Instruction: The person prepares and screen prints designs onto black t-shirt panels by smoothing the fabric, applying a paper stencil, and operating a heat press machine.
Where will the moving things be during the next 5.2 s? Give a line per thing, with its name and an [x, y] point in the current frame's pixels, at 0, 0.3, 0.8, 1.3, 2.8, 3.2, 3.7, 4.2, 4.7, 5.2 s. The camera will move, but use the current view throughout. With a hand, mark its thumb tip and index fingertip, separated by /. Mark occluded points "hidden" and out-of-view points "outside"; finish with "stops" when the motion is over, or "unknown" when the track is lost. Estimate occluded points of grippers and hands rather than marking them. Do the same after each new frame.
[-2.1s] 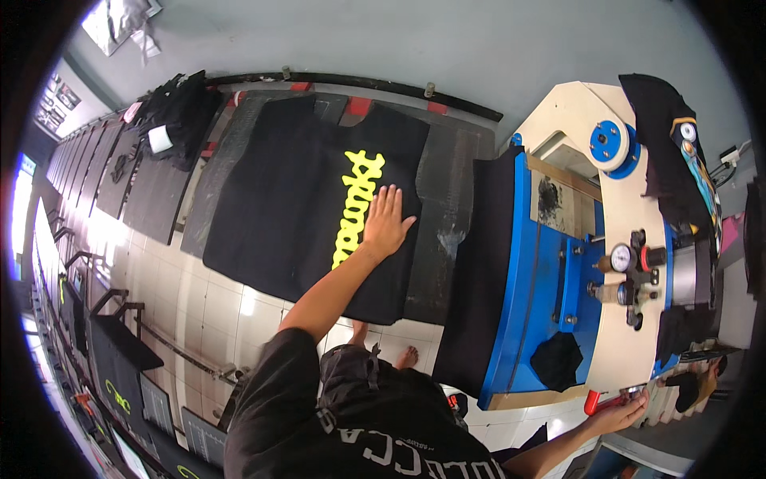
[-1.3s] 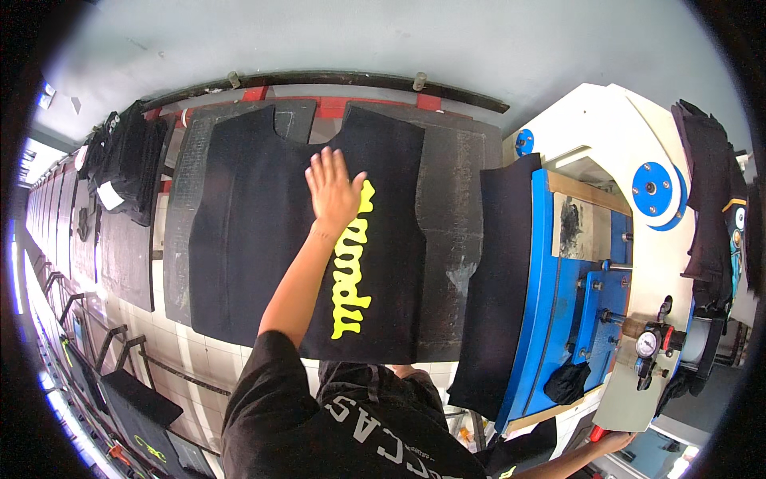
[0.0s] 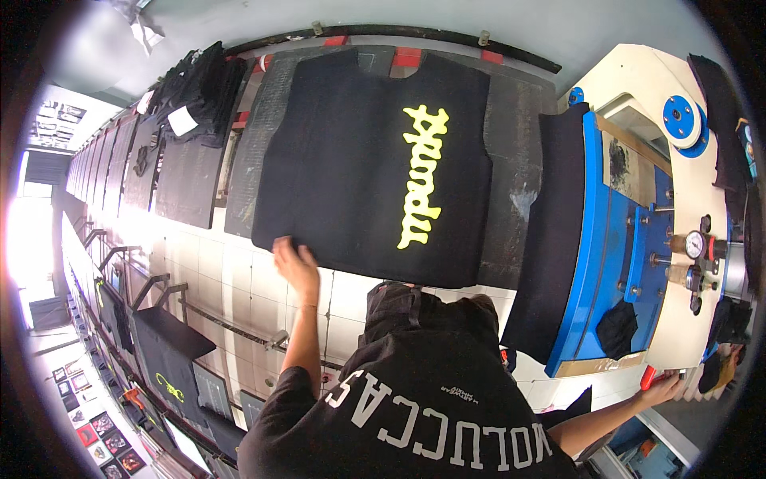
blue and cream heat press head with red handle: [664, 251] [662, 241] [661, 238] [654, 251] [687, 292] [683, 287] [692, 275] [709, 275] [716, 269] [716, 269]
black t-shirt panel with neon yellow lettering: [551, 239] [551, 239] [551, 239] [551, 239] [513, 230] [519, 239] [570, 254] [590, 265] [607, 277] [593, 265]
left hand: [306, 248]/[291, 241] [359, 259]/[355, 258] [362, 254]/[351, 238] [390, 251]/[370, 220] [495, 308]/[492, 305] [488, 314]/[491, 311] [489, 315]/[493, 312] [495, 317]/[500, 310] [501, 335]/[506, 324] [501, 338]/[506, 331]
right hand: [676, 373]/[677, 367] [681, 364]/[678, 357] [681, 362]/[678, 356] [676, 377]/[679, 361] [658, 372]/[652, 372] [657, 375]/[655, 368] [695, 347]/[686, 347] [690, 326]/[700, 330] [647, 331]/[655, 327] [621, 345]/[617, 346]

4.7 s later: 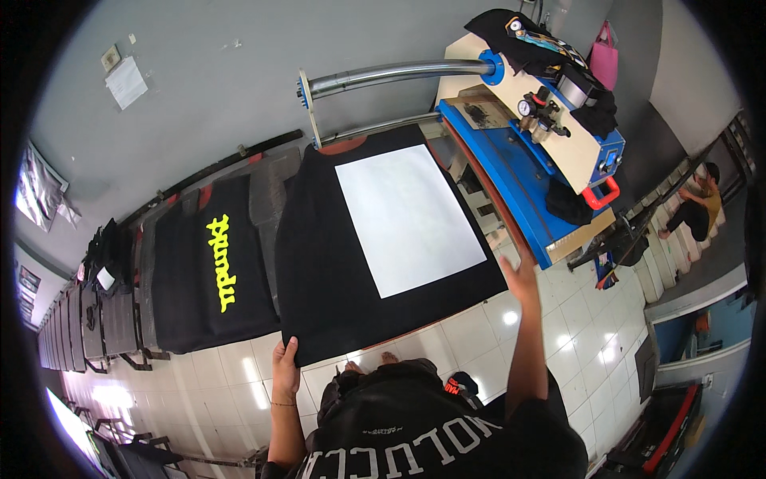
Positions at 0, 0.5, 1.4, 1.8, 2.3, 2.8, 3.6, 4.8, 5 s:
black t-shirt panel with neon yellow lettering: [377, 245] [374, 247] [195, 251] [135, 193] [152, 291] [167, 287] [210, 276] stops
white paper sheet: [409, 219] [409, 219] [188, 155] [127, 141] [189, 271] [199, 273] [227, 266] stops
black t-shirt panel with neon yellow lettering: hidden hidden hidden hidden hidden hidden [516, 451] [528, 444] [536, 441]
left hand: [293, 339]/[301, 331] [298, 343]/[307, 338] [87, 232]/[94, 230] [62, 245]/[68, 238] [157, 345]/[163, 348] [167, 352]/[170, 360] [271, 361]/[276, 362] [459, 399]/[465, 395] [471, 410]/[486, 404]
right hand: [506, 256]/[523, 245] [505, 290]/[503, 295] [240, 69]/[242, 73] [179, 105]/[184, 108] [274, 331]/[281, 335] [291, 325]/[295, 326] [400, 365]/[405, 364] [470, 414]/[470, 416] [487, 419]/[485, 419]

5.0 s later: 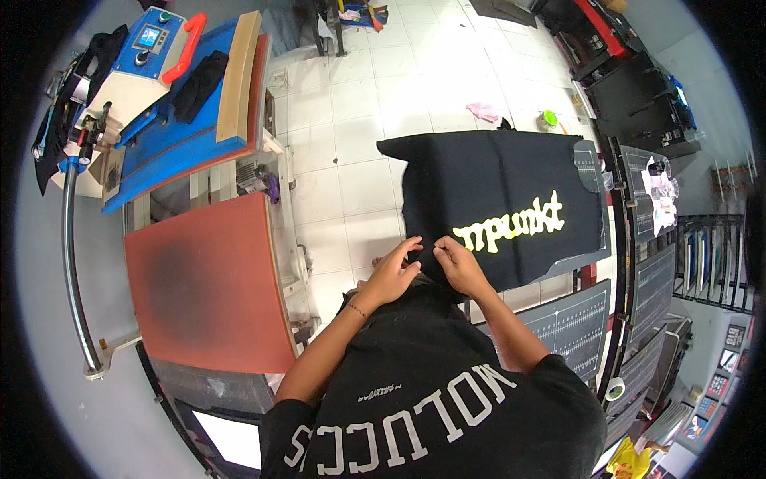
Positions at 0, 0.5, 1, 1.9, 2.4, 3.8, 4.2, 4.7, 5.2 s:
black t-shirt panel with neon yellow lettering: [497, 206] [488, 197] [106, 353] [146, 334] [199, 310] [208, 308] [208, 308] [208, 308] [213, 286]
white paper sheet: hidden hidden hidden outside outside [280, 469] [200, 282] [185, 279] [198, 250]
left hand: [417, 266]/[419, 242] [392, 189]/[399, 172] outside/[131, 474] [266, 451]/[240, 444] [318, 397]/[295, 394] [307, 409]/[273, 409] [267, 318]/[257, 287] [242, 342]/[220, 321] [152, 330]/[149, 342]
right hand: [437, 251]/[438, 250] [637, 282]/[638, 250] unknown

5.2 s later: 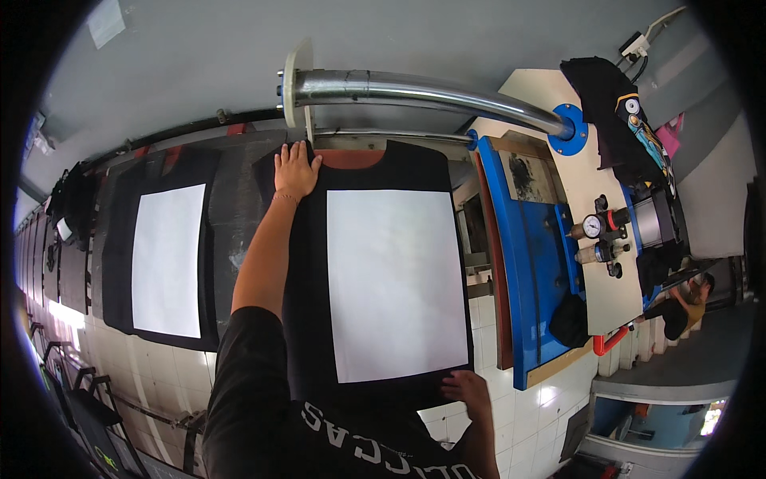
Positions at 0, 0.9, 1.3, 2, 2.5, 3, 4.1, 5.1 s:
blue and cream heat press head with red handle: [589, 245] [585, 252] [581, 265] [569, 254] [565, 253] [580, 251] stops
white paper sheet: [168, 260] [168, 260] [168, 260] [168, 260] [168, 260] [168, 260] [281, 230] [250, 57]
black t-shirt panel with neon yellow lettering: [365, 269] [438, 285] stops
left hand: [319, 158]/[301, 142] [358, 356]/[347, 329] [427, 360]/[415, 332] [427, 386]/[419, 373] [380, 399]/[371, 390] [247, 372]/[242, 363] [294, 355]/[267, 327] [285, 322]/[255, 289]
right hand: [464, 371]/[457, 371] [583, 337]/[598, 335] [605, 357]/[616, 342] [629, 337]/[645, 311] [631, 340]/[649, 316] [606, 393]/[605, 382] [318, 197]/[327, 197] [271, 14]/[284, 15]

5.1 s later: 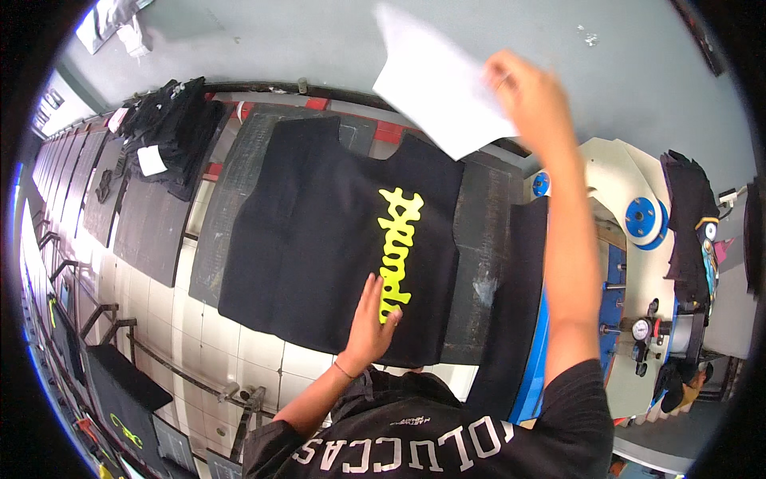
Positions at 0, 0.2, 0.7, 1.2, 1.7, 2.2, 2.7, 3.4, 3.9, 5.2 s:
blue and cream heat press head with red handle: [634, 311] [634, 311] [634, 311] [634, 311] [617, 328] stops
white paper sheet: [437, 84] [406, 217] [299, 449] outside hidden hidden hidden hidden outside outside
left hand: [399, 312]/[381, 279] [344, 310]/[344, 287] outside outside [383, 277]/[377, 266] [444, 195]/[441, 189] [464, 186]/[452, 166] [464, 326]/[454, 298] unknown
right hand: [488, 75]/[492, 76] [381, 300]/[388, 295] outside/[414, 477] [521, 462]/[517, 450] [635, 427]/[630, 420] [631, 427]/[632, 422] [630, 429]/[631, 420] [631, 417]/[629, 413] [628, 407]/[622, 403] [631, 409]/[622, 407]

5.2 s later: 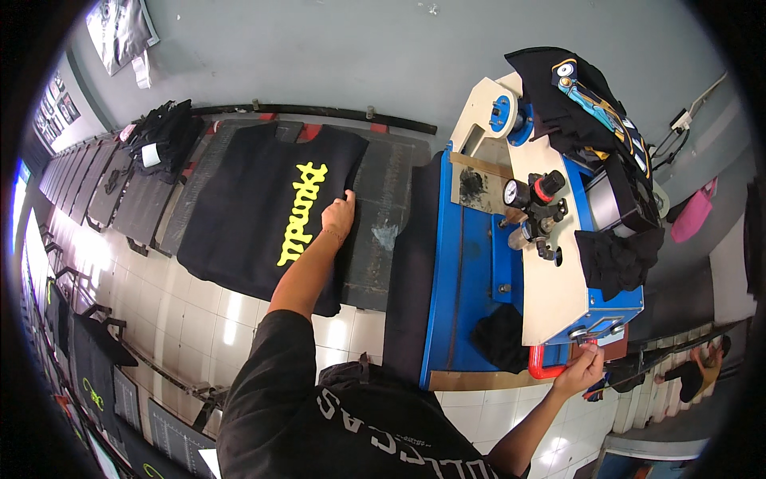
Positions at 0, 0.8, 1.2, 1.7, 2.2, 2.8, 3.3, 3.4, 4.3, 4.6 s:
blue and cream heat press head with red handle: [533, 251] [532, 252] [532, 254] [537, 248] [535, 248] [544, 262] [537, 256] [540, 256] [460, 239] [460, 239]
black t-shirt panel with neon yellow lettering: [275, 212] [274, 214] [275, 214] [162, 211] stops
black t-shirt panel with neon yellow lettering: [413, 269] [413, 269] [413, 269] [413, 269] [413, 269] [388, 273] [310, 271] [307, 270] [250, 269] [144, 178]
white paper sheet: hidden hidden hidden hidden hidden [344, 268] [344, 268] [344, 268] [298, 259] hidden
left hand: [344, 209]/[343, 198] [335, 291]/[334, 264] [340, 240]/[338, 219] [361, 226]/[355, 205] [347, 295]/[334, 273] [291, 330]/[301, 334] [208, 304]/[219, 303] [204, 302]/[215, 301] [130, 249]/[145, 237] [67, 181]/[75, 170]
right hand: [595, 346]/[582, 347] [595, 347]/[583, 348] [595, 348]/[582, 349] [594, 366]/[580, 358] [589, 370]/[580, 355] [576, 343]/[572, 345] [546, 341]/[571, 339] [546, 343]/[573, 342] [448, 373]/[477, 326] [210, 59]/[222, 44]

